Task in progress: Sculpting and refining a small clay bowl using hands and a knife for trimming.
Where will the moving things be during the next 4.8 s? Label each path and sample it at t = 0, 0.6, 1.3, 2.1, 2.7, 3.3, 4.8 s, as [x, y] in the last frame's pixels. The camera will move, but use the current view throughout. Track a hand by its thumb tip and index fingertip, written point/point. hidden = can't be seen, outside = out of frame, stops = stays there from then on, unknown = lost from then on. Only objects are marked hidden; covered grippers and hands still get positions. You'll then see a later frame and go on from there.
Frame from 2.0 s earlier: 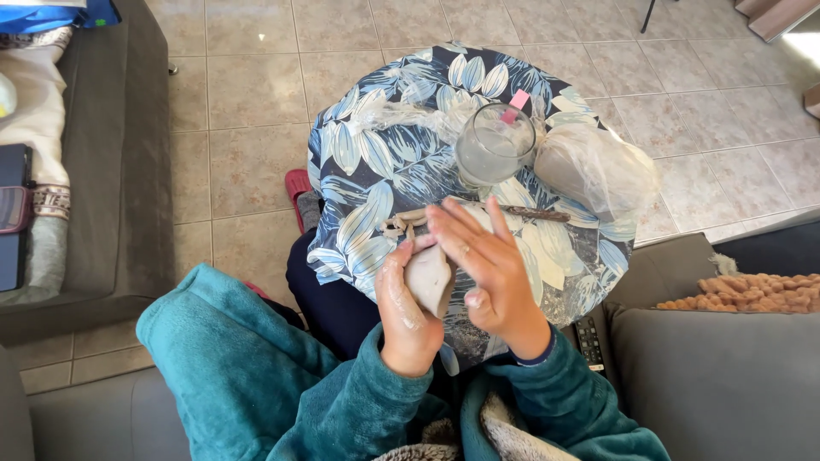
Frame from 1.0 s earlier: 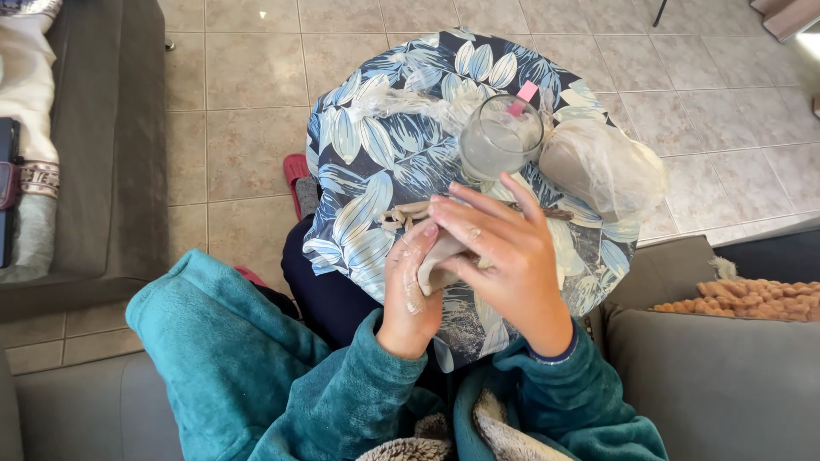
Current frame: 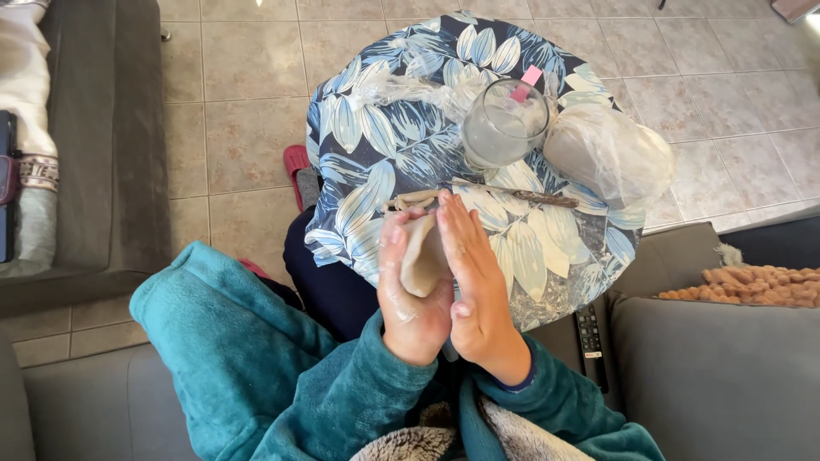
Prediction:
small clay bowl: [424, 255] [427, 260] [430, 255] [457, 271] [443, 261] [444, 259] [472, 230]
left hand: [384, 232]/[408, 216] [379, 221]/[411, 224] [393, 238]/[412, 225] [425, 233]/[453, 212] [414, 235]/[434, 219] [411, 266]/[430, 250] [473, 265]/[460, 206]
right hand: [466, 298]/[449, 207] [485, 375]/[434, 308] [479, 267]/[463, 225] [455, 271]/[452, 238] [448, 268]/[445, 231] [499, 304]/[470, 221] [502, 253]/[489, 212]

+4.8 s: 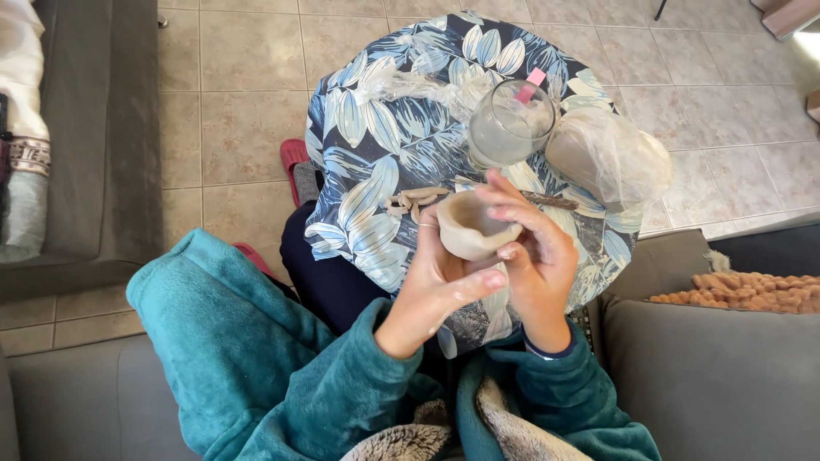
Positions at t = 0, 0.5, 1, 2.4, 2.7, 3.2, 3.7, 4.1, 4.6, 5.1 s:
small clay bowl: [475, 225] [460, 249] [467, 242] [428, 240] [458, 272] [483, 297] [486, 302] [484, 304] [447, 244] [434, 242]
left hand: [476, 260]/[463, 201] [489, 296]/[490, 222] [491, 270]/[462, 210] [457, 242]/[401, 205] [489, 265]/[431, 229] [512, 296]/[468, 249] [511, 303]/[476, 261] [513, 311]/[477, 261] [490, 266]/[448, 208] [458, 246]/[416, 205]
right hand: [506, 249]/[493, 208] [495, 286]/[484, 264] [461, 300]/[468, 259] [457, 335]/[436, 274] [519, 272]/[505, 194] [537, 263]/[471, 229] [523, 269]/[480, 238] [528, 282]/[484, 243] [537, 276]/[476, 220] [504, 359]/[440, 286]

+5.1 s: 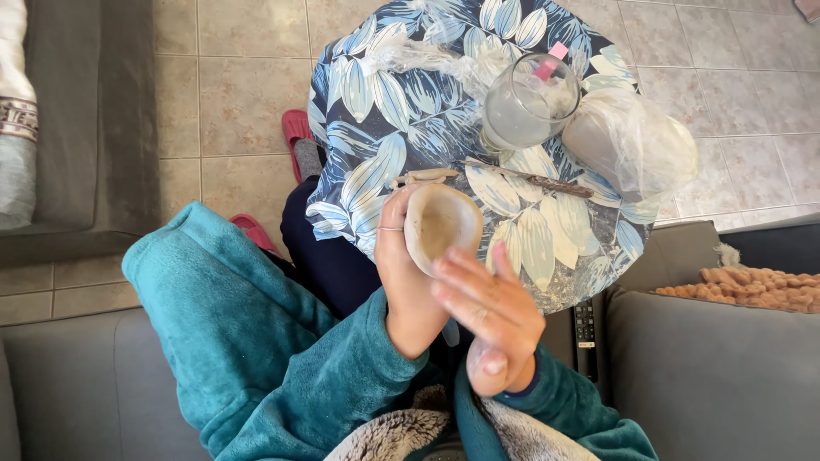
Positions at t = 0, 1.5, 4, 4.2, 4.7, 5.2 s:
small clay bowl: [442, 229] [467, 255] [493, 231] [489, 222] [488, 215] [479, 222]
left hand: [466, 233]/[424, 189] [498, 268]/[470, 210] unknown
right hand: [512, 354]/[447, 275] [578, 311]/[471, 313] [510, 216]/[502, 208] [512, 207]/[504, 193] [497, 220]/[476, 196] [549, 214]/[509, 203]

